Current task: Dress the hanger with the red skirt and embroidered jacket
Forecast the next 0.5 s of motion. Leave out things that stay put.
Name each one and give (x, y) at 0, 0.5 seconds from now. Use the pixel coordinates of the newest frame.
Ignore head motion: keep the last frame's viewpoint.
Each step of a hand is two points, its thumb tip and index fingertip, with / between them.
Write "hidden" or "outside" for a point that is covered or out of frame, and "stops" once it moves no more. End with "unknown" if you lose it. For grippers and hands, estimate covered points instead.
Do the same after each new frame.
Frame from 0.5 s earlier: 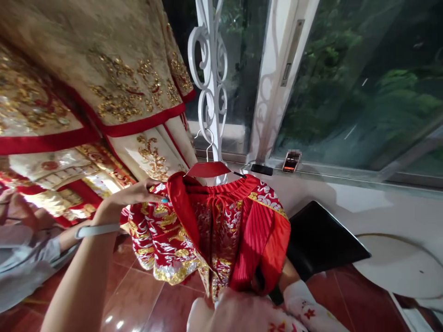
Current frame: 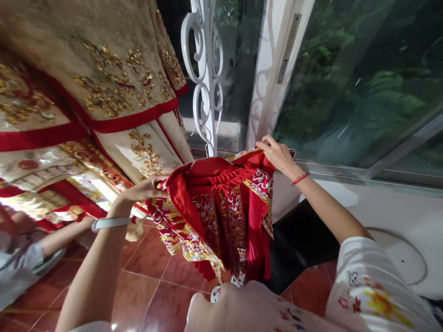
red embroidered jacket: (186, 217) (191, 209)
left hand: (176, 196)/(176, 192) (179, 189)/(175, 177)
right hand: (265, 151)/(255, 148) (272, 174)/(268, 169)

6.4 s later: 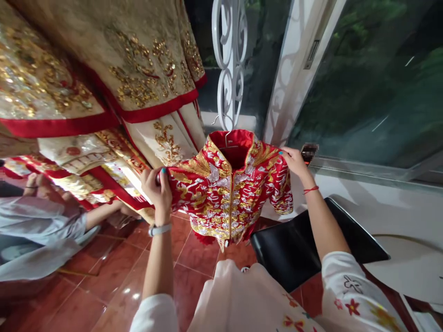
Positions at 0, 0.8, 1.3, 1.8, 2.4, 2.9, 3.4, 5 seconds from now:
red embroidered jacket: (227, 192) (228, 191) (224, 192) (228, 192) (231, 198) (229, 199) (229, 197) (346, 230)
red pleated skirt: (206, 238) (206, 238) (206, 238) (206, 238) (206, 238) (206, 238) (206, 238) (226, 209)
left hand: (166, 170)/(169, 172) (182, 192)/(171, 183) (184, 208)/(168, 201) (224, 199)/(226, 186) (229, 194)/(236, 189) (227, 178)/(226, 182) (209, 199)/(203, 190) (186, 204)/(177, 203)
right hand: (275, 151)/(271, 155) (269, 165)/(271, 156) (271, 183)/(282, 172) (241, 187)/(239, 191) (242, 176)/(236, 184) (231, 196)/(234, 207) (262, 198)/(290, 187) (418, 187)/(419, 195)

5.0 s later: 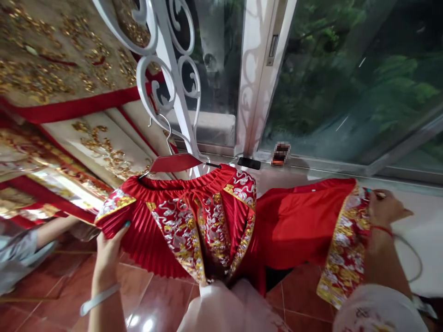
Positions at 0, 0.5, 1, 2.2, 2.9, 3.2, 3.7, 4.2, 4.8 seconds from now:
red pleated skirt: (187, 221) (186, 205) (186, 196) (174, 218) (176, 208) (179, 207) (181, 212) (178, 215) (180, 218)
left hand: (133, 221)/(126, 220) (167, 217)/(149, 216) (195, 211)/(197, 217) (184, 208)/(185, 210) (165, 235)/(165, 232) (169, 271)/(172, 265) (184, 191)/(181, 198) (181, 207)/(174, 218) (160, 230)/(152, 243)
right hand: (373, 187)/(375, 193) (320, 219)/(326, 210) (283, 215)/(286, 208) (194, 204)/(190, 201) (186, 196)/(190, 205) (187, 197)/(190, 204) (189, 193)/(190, 195) (186, 199)/(188, 203) (189, 246)/(194, 256)

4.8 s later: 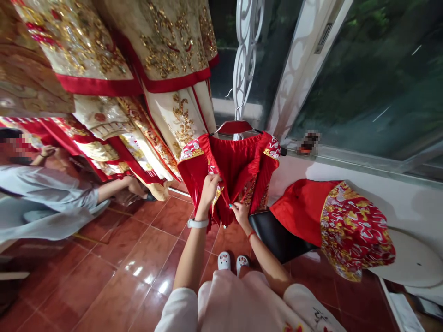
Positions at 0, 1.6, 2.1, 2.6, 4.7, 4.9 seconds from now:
red pleated skirt: (228, 177) (230, 214) (230, 197) (232, 176) (229, 173) (227, 171)
left hand: (219, 180)/(215, 187) (188, 210)/(197, 192) (183, 176)/(189, 158) (199, 148)/(202, 128) (217, 159)/(214, 145) (212, 174)/(209, 164)
right hand: (229, 203)/(232, 211) (268, 169)/(272, 155) unknown

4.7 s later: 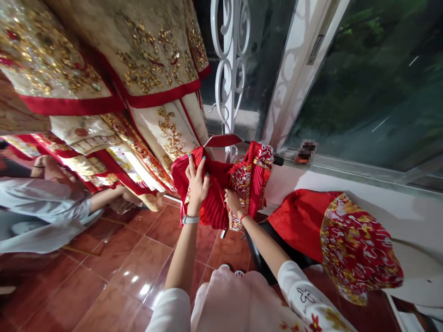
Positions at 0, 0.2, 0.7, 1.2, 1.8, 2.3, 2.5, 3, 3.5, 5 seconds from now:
red pleated skirt: (220, 186) (219, 184) (218, 188) (218, 191) (215, 196) (218, 190) (221, 191) (220, 194) (217, 190) (222, 197)
left hand: (205, 174)/(203, 159) (200, 190)/(198, 179) (226, 209)/(225, 206) (226, 217)/(226, 219) (198, 181)/(199, 182) (193, 141)/(189, 145) (174, 150)/(161, 144) (190, 173)/(174, 161) (215, 201)/(215, 193) (236, 194)/(234, 205)
right hand: (224, 196)/(218, 193) (225, 195)/(224, 192) (224, 204)/(224, 204) (230, 207)/(233, 207) (251, 155)/(263, 150) (265, 148)/(258, 145) (271, 144)/(264, 138) (223, 177)/(226, 173) (228, 177)/(225, 178) (219, 170)/(219, 174)

